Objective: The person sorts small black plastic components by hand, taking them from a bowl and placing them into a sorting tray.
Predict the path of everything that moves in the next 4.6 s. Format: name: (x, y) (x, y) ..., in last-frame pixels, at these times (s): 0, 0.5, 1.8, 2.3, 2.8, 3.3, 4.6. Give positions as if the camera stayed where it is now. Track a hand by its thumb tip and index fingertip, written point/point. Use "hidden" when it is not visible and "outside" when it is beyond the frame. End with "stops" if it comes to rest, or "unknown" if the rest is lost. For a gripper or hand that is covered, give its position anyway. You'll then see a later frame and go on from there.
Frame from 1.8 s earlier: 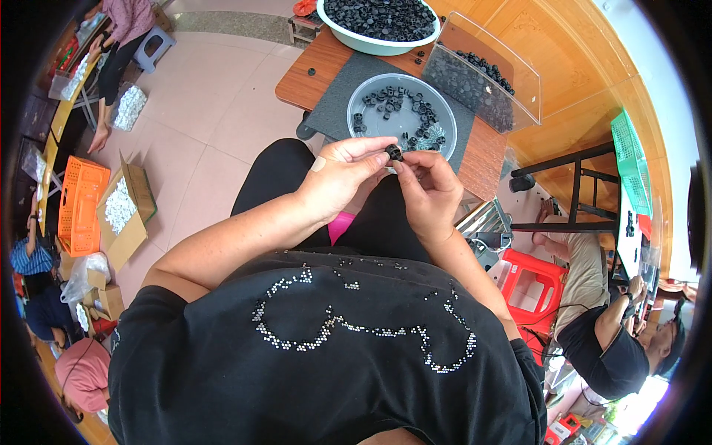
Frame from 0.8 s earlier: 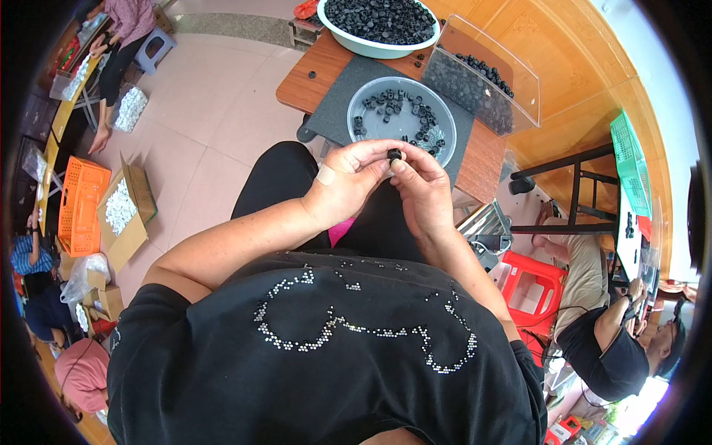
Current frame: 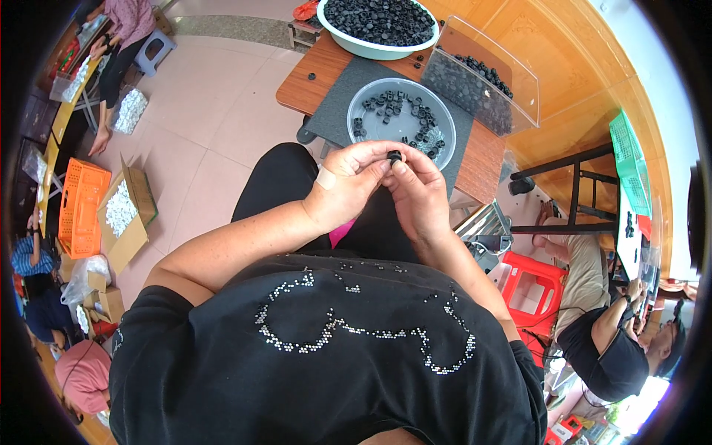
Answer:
left hand: (391, 162)/(405, 146) (382, 167)/(393, 152) (363, 167)/(370, 160) (372, 156)/(379, 156) (370, 152)/(375, 150) (367, 147)/(371, 150) (363, 151)/(367, 153)
right hand: (400, 164)/(397, 142) (393, 167)/(388, 154) (415, 113)/(416, 109) (382, 163)/(382, 152) (382, 163)/(374, 150) (425, 130)/(426, 130) (417, 141)/(417, 140)

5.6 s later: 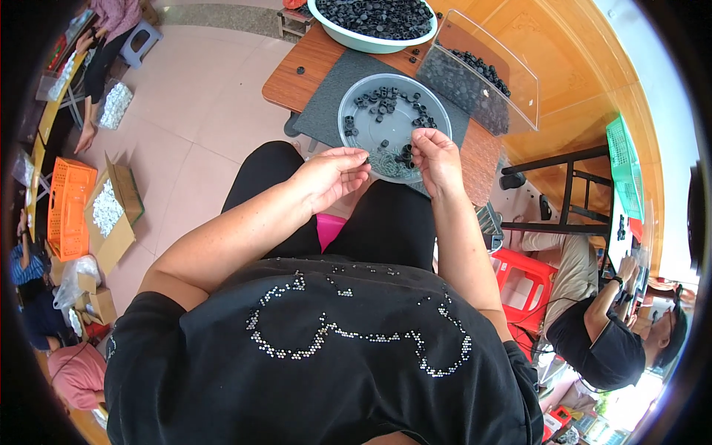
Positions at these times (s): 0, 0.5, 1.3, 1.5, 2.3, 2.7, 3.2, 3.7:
small black plastic component: (367, 160) (366, 159) (365, 157) (364, 158) (369, 154) (370, 156) (371, 162) (359, 175)
tiny metal spring: (414, 133) (415, 135) (423, 126) (424, 126) (383, 146) (376, 150) (373, 157) hidden
right hand: (418, 130)/(417, 130) (418, 134)/(418, 131) (425, 126)/(425, 134) (429, 125)/(426, 131) (391, 144)/(388, 143) (385, 149)/(384, 151) (382, 155)/(382, 155) (362, 175)/(362, 164)

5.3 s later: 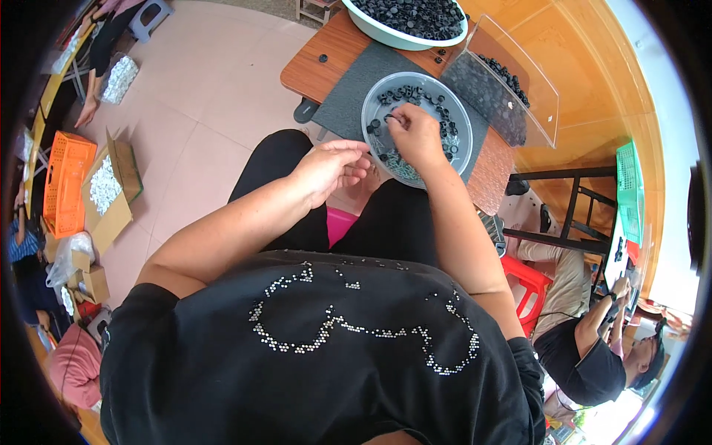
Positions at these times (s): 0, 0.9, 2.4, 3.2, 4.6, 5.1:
small black plastic component: hidden (395, 153) (414, 165) (421, 165) (400, 178) hidden
small black plastic component: (389, 118) hidden (421, 168) (425, 168) (402, 180) hidden
left hand: (362, 149)/(372, 148) (394, 144)/(408, 145) (409, 159)/(420, 148) (416, 161)/(429, 148) (394, 176)/(412, 162) (381, 169)/(399, 147)
right hand: (395, 118)/(400, 115) (416, 165)/(420, 150) (429, 176)/(434, 169) (427, 174)/(434, 164) (401, 180)/(405, 172) (423, 149)/(422, 146)

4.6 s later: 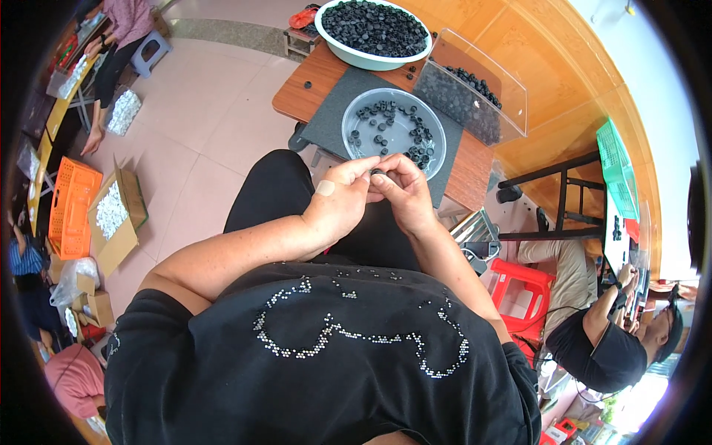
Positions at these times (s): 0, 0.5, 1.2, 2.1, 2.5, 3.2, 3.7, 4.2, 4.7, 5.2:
small black plastic component: hidden hidden (380, 127) hidden hidden (366, 166) (367, 174) stops
tiny metal spring: hidden hidden hidden hidden hidden (373, 163) (368, 170) (362, 178) hidden hidden
left hand: (371, 169)/(387, 158) (363, 171)/(378, 151) (349, 171)/(363, 163) (348, 180)/(349, 179) (343, 170)/(345, 171) (360, 158)/(368, 160) (361, 165)/(369, 166) (355, 170)/(366, 170) (346, 175)/(356, 173) (339, 174)/(348, 172)
right hand: (379, 174)/(381, 167) (399, 150)/(398, 149) (383, 126)/(383, 118) (375, 150)/(374, 150) (381, 147)/(380, 146) (383, 157)/(381, 157) (379, 167)/(379, 168) (368, 178)/(370, 176) (376, 154)/(375, 144) (370, 145)/(370, 138)

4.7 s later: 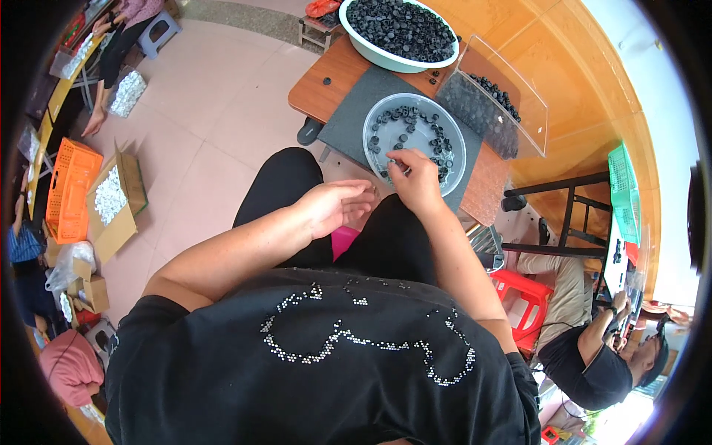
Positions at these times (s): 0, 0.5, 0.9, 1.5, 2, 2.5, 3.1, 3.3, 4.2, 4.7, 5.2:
small black plastic component: hidden hidden hidden hidden hidden (405, 150) (417, 172) (421, 177) (419, 175) (424, 176) (426, 177)
small black plastic component: hidden (384, 148) (391, 193) hidden hidden hidden (432, 176) (432, 182) (437, 182) (433, 182) (431, 179)
left hand: (364, 183)/(374, 182) (355, 181)/(364, 179) (379, 177)/(387, 180) (382, 110)/(382, 101) (375, 137)/(375, 133) (405, 141)/(411, 145) (417, 160)/(421, 163) (421, 163)/(422, 166) (415, 167)/(426, 164) stops
right hand: (396, 163)/(395, 153) (389, 152)/(390, 145) (387, 190)/(389, 177) (447, 166)/(455, 165) (462, 162)/(462, 153) (454, 167)/(458, 159) (440, 182)/(447, 175) (435, 187)/(442, 184) (440, 187)/(450, 180) (436, 187)/(445, 184) unknown

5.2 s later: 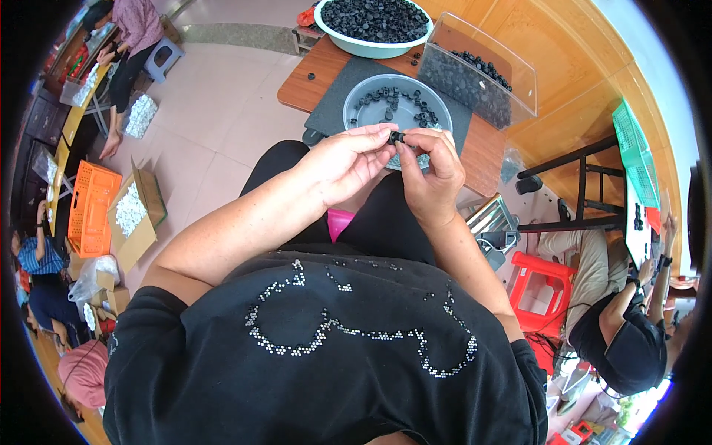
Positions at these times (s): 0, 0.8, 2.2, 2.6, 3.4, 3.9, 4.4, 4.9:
small black plastic component: hidden hidden hidden hidden hidden (420, 120) (371, 152) (359, 147)
left hand: (385, 128)/(398, 126) (389, 128)/(401, 120) (395, 143)/(411, 134) (395, 153)/(412, 142) (358, 162)/(364, 149) (358, 159)/(369, 153) (367, 151)/(376, 150) (354, 142)/(361, 143)

